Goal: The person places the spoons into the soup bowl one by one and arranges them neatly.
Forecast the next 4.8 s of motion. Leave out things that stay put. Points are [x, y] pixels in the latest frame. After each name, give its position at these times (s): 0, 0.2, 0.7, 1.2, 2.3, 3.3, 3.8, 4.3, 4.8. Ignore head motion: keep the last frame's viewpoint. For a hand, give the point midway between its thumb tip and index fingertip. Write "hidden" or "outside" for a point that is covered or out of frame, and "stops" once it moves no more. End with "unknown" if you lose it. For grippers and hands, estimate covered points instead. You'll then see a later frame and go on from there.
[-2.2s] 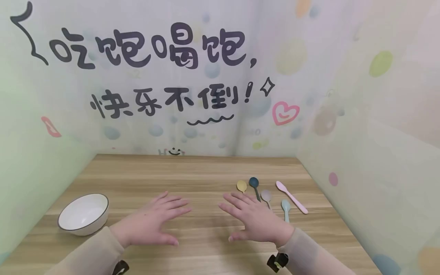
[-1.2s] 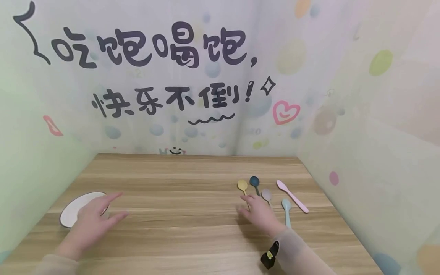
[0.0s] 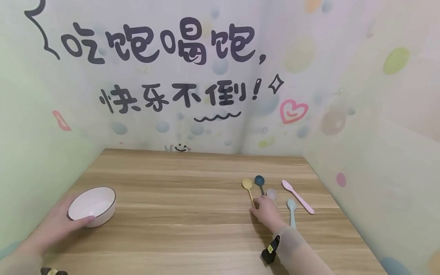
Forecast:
white bowl with dark rim: [92, 207] [92, 207] [93, 206] [112, 206] [177, 205] [213, 204] stops
left hand: [90, 205] [88, 204] [89, 204] [108, 204] [175, 203] [210, 202] [208, 204] [203, 206] [203, 206]

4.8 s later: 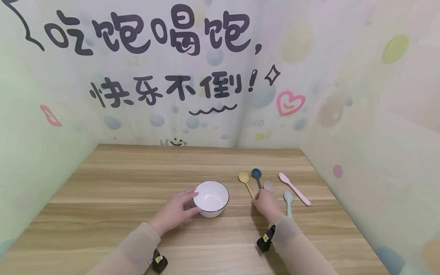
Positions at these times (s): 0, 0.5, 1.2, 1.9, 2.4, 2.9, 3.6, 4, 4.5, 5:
yellow spoon: [250, 189] [247, 189] [247, 188] [248, 186] [244, 181] [236, 184] [227, 188] [221, 190] [219, 191] [218, 192]
right hand: [254, 201] [252, 199] [251, 196] [253, 193] [250, 188] [245, 189] [236, 189] [232, 187] [227, 188] [224, 187]

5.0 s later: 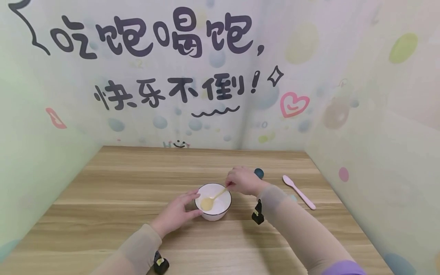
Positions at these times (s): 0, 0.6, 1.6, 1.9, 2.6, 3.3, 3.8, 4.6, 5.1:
right hand: [227, 189] [223, 185] [234, 178] [243, 180] [258, 186] [268, 191] [273, 195] [279, 205] [279, 209]

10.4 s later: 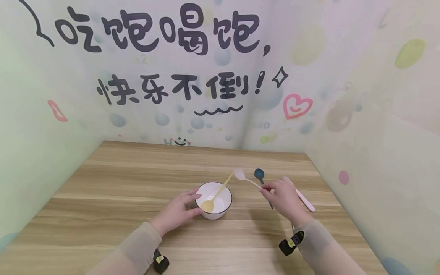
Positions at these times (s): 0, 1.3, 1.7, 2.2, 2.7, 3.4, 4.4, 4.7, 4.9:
pale gray spoon: [254, 183] [229, 188] [226, 192] [222, 193] stops
right hand: [259, 191] [238, 187] [234, 189] [230, 189] [228, 190] [226, 190] [224, 188] stops

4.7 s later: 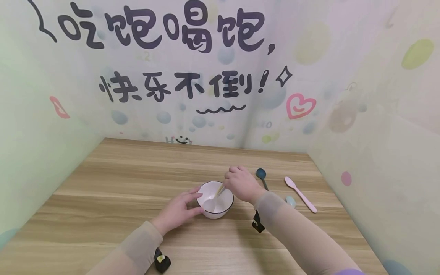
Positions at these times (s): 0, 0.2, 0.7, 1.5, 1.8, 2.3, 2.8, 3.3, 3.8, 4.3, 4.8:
right hand: [227, 186] [227, 186] [231, 185] [245, 185] [249, 186] [257, 187] [265, 186] [268, 189] stops

